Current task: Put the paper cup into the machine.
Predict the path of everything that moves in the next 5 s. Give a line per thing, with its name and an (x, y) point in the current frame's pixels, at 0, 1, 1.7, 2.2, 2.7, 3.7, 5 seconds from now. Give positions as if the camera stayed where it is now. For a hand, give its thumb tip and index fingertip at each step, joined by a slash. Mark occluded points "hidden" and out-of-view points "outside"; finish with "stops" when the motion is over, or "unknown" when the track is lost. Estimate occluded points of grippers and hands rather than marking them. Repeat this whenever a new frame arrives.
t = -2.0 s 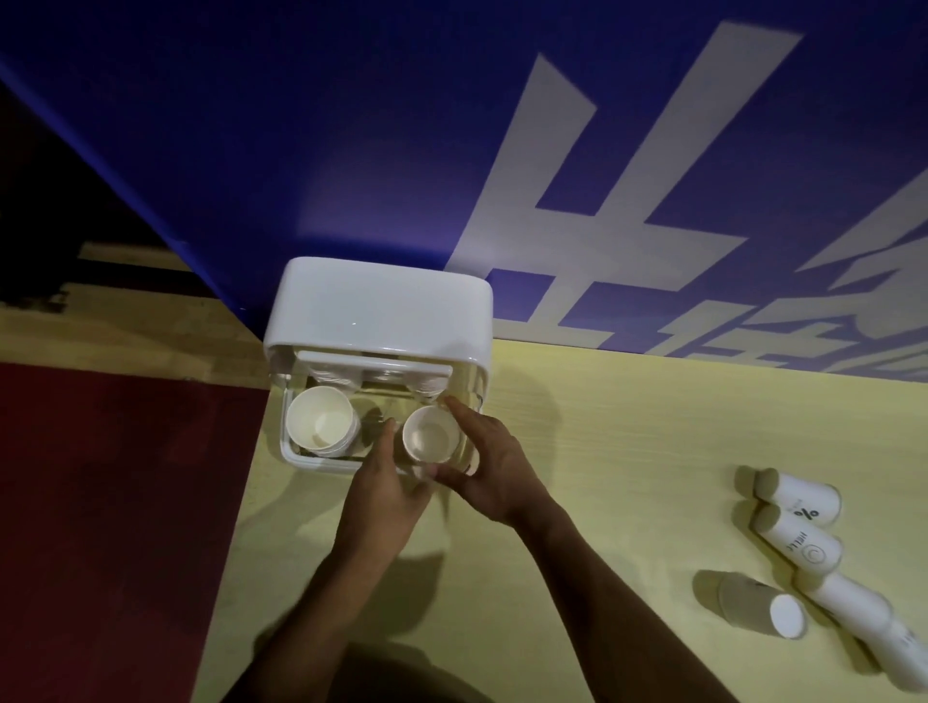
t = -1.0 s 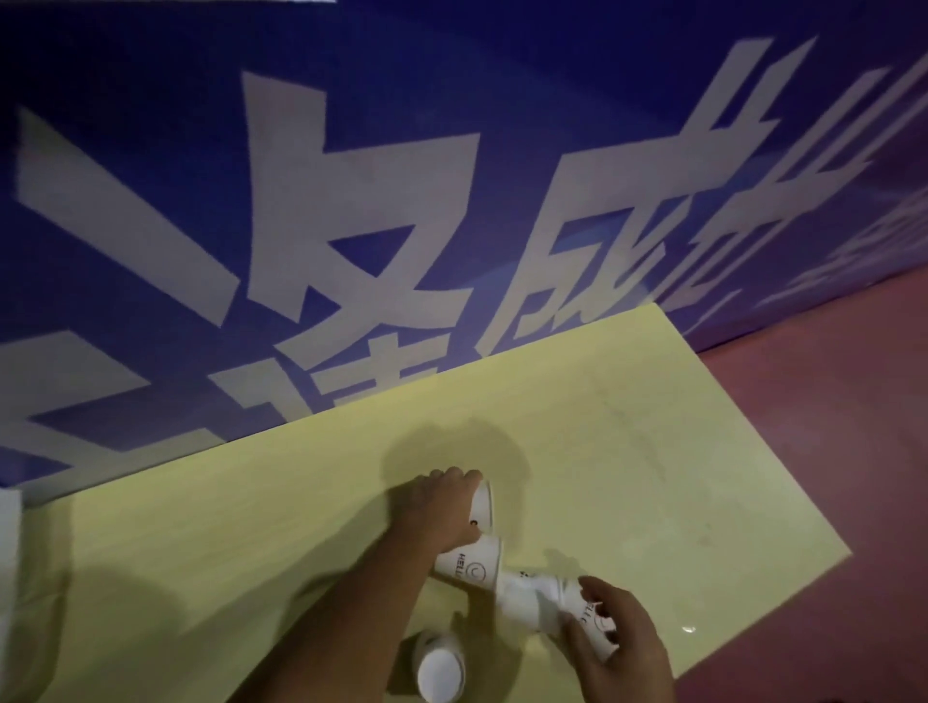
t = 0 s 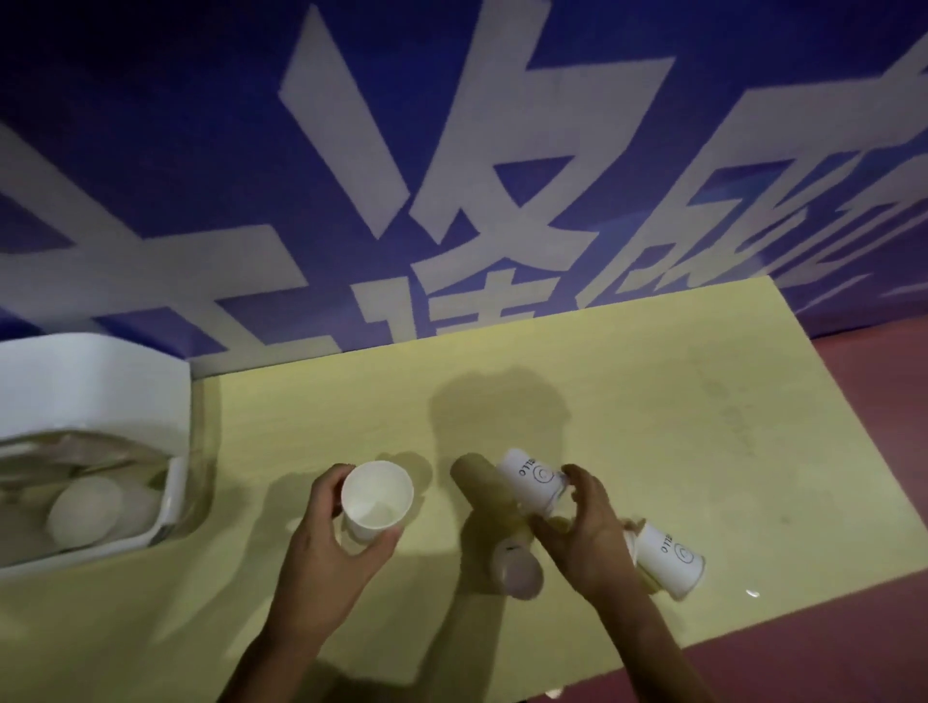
white paper cup with percent mark: (377, 500) outside hidden hidden hidden hidden hidden
white paper cup with smiley print: (532, 480) (62, 535) outside outside (17, 538) hidden hidden
white paper cup with blue logo: (516, 568) (516, 568) (516, 568) (516, 568) (514, 559) (507, 537) (27, 524)
white paper cup with smiley print: (668, 560) (668, 560) (668, 560) (668, 560) (668, 560) (666, 557) (113, 534)
left hand: (400, 533)/(359, 476) (71, 545)/(5, 487) (64, 570)/(26, 491) (47, 566)/outside (333, 563)/(343, 502) (526, 572)/(477, 535) (36, 560)/outside
right hand: (528, 525)/(561, 474) (62, 569)/(133, 486) outside/(35, 485) (7, 553)/(71, 468) (413, 544)/(417, 516) (647, 609)/(696, 550) (75, 585)/(133, 494)

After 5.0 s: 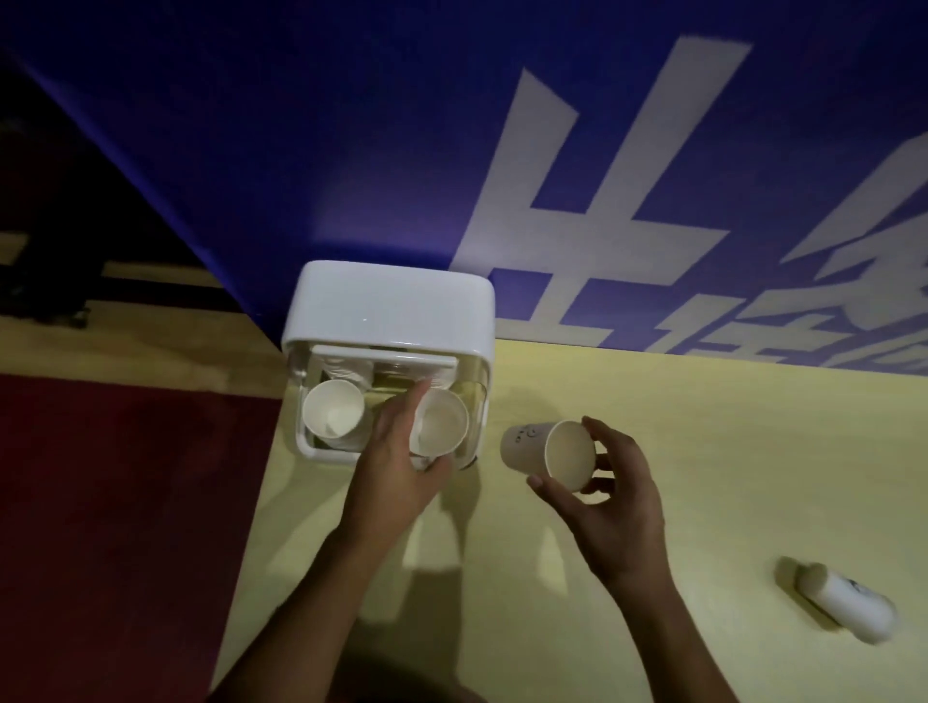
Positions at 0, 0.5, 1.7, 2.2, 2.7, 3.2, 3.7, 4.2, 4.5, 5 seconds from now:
white paper cup with smiley print: (550, 452) (516, 424) (445, 422) hidden hidden hidden hidden hidden hidden hidden
white paper cup with blue logo: (848, 602) (848, 602) (848, 602) (847, 601) (811, 593) (902, 673) outside (653, 698) (627, 683) outside
left hand: (451, 455)/(426, 380) (446, 429)/(426, 391) (565, 478)/(563, 421) (891, 642)/(896, 575) (883, 655)/(885, 586) outside outside outside outside/(655, 692) outside
right hand: (531, 485)/(577, 425) (498, 453)/(544, 394) (615, 469)/(617, 448) outside outside outside outside outside outside outside

